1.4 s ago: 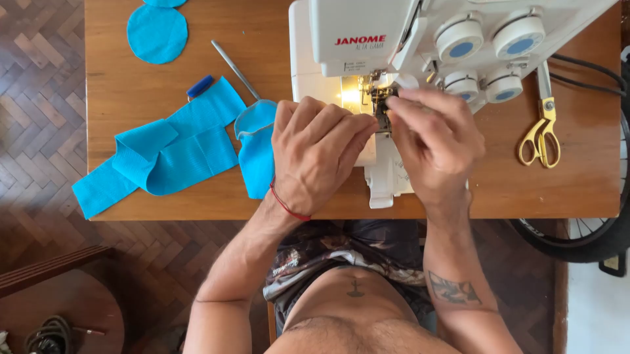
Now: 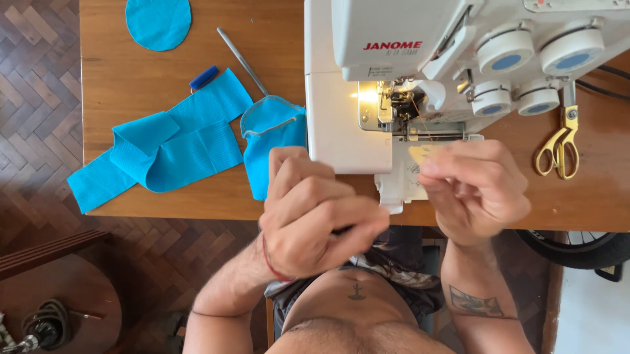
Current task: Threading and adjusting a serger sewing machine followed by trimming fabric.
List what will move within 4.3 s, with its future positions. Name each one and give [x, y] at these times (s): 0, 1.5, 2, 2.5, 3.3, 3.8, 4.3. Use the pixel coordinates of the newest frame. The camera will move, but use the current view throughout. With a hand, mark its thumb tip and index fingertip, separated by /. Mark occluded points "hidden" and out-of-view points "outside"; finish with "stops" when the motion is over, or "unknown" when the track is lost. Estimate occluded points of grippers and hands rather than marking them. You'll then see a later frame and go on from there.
orange sewing thread: [417, 169] [441, 215] hidden hidden [395, 101] stops
left hand: [388, 214]/[375, 207] [339, 161]/[337, 141] [343, 161]/[340, 140] [347, 159]/[342, 138] [354, 154]/[348, 132] stops
right hand: [422, 175]/[433, 167] [519, 251]/[568, 251] unknown

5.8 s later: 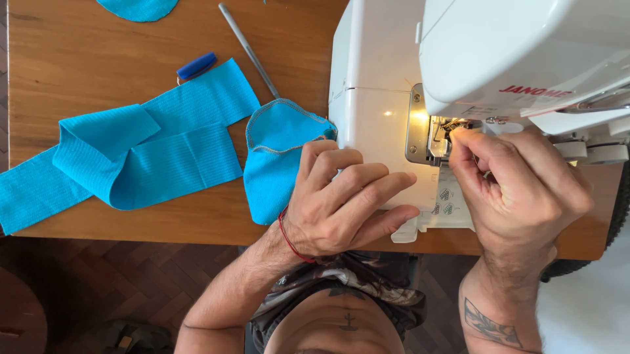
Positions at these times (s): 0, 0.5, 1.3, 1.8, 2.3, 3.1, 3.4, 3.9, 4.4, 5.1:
left hand: [419, 210]/[408, 174] [419, 209]/[409, 174] [421, 210]/[410, 176] [419, 210]/[409, 176] [419, 211]/[410, 175] [417, 213]/[408, 175] [417, 213]/[407, 174] [475, 200]/[436, 127] [484, 187]/[432, 140] [490, 190]/[443, 140]
right hand: [482, 119]/[465, 141] [498, 128]/[467, 143] [479, 117]/[464, 138] [481, 119]/[464, 141] [478, 116]/[464, 137] [454, 127]/[467, 128] [451, 141]/[482, 147] [457, 163]/[509, 183] [458, 172]/[505, 186] [445, 192]/[487, 199]

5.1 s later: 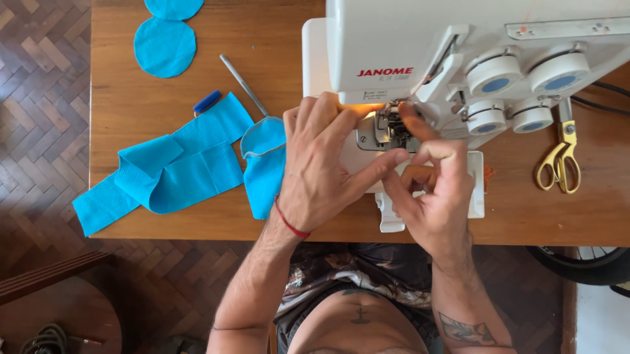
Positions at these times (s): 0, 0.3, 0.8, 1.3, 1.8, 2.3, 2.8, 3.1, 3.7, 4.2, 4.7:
left hand: [407, 156]/[370, 122] [401, 156]/[372, 117] [394, 151]/[371, 112] [387, 149]/[367, 110] [389, 150]/[358, 88] [373, 166]/[397, 55] [338, 156]/[373, 75] [331, 169]/[343, 85] [353, 199]/[373, 102] [344, 189]/[344, 103] [353, 195]/[364, 106]
right hand: [387, 168]/[421, 169] [401, 170]/[421, 146] [400, 153]/[396, 116] [402, 145]/[401, 113] [401, 137]/[393, 109] [400, 167]/[396, 130] [419, 178]/[425, 142] [423, 163]/[431, 135] [412, 127]/[415, 124] [408, 141]/[416, 132] [413, 147]/[422, 135]

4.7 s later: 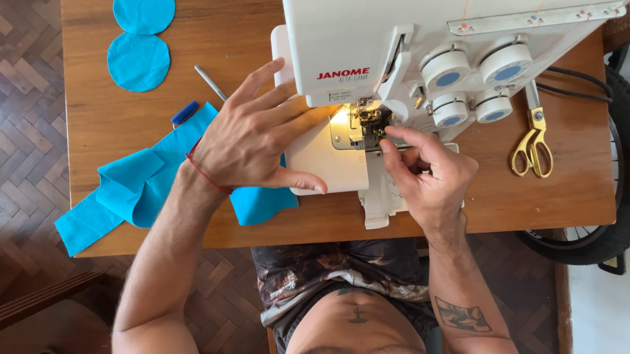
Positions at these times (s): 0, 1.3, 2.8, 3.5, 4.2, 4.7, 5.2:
orange sewing thread: hidden hidden [392, 195] [406, 185] [413, 244] [435, 250] [423, 250]
left hand: [328, 194]/[332, 106] [277, 130]/[279, 73] [387, 189]/[388, 184] [405, 189]/[406, 174] [363, 321]/[354, 338] [362, 338]/[349, 352] unknown
right hand: [385, 143]/[393, 130] [374, 139]/[380, 133] [400, 209]/[397, 205] [419, 192]/[410, 189] [453, 305]/[420, 310] [506, 295]/[482, 317] [472, 324]/[490, 332]

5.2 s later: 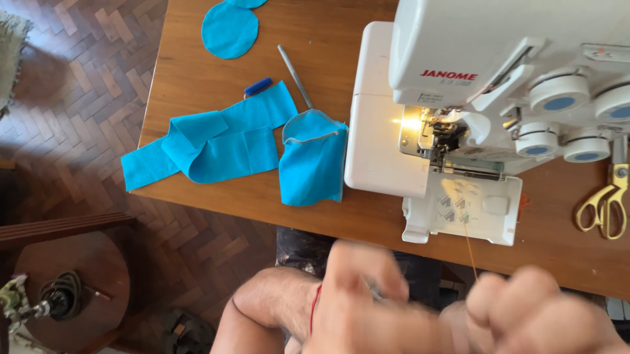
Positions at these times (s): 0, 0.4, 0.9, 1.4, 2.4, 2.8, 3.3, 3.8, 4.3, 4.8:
orange sewing thread: [471, 254] [482, 262] [483, 245] [462, 247] [441, 139] [437, 134] stops
right hand: [510, 336]/[527, 350] [466, 263]/[478, 253] [499, 257]/[501, 249] [540, 324]/[563, 346] [455, 137]/[454, 140] [453, 130]/[448, 136] [451, 129]/[447, 133] stops

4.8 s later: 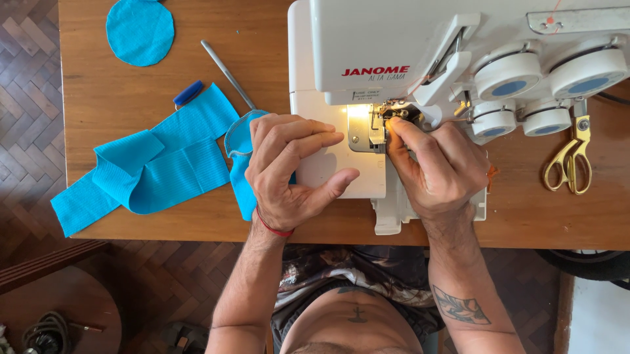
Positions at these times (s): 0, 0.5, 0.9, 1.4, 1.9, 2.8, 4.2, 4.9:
orange sewing thread: [387, 121] [387, 118] [394, 117] [408, 134] [407, 130] [397, 125] [421, 151] [397, 158]
left hand: [356, 171]/[338, 137] [357, 172]/[337, 137] [394, 153]/[385, 124] [373, 120]/[381, 150] [375, 124]/[380, 142] [394, 131]/[379, 127] [399, 142]/[403, 151] [394, 164]/[366, 192]
right hand: [403, 117]/[397, 121] [398, 121]/[395, 119] [398, 115]/[402, 113] [421, 121]/[429, 133] [406, 123]/[424, 127] [410, 153]/[419, 116] [424, 179]/[447, 161] [397, 157]/[397, 133]

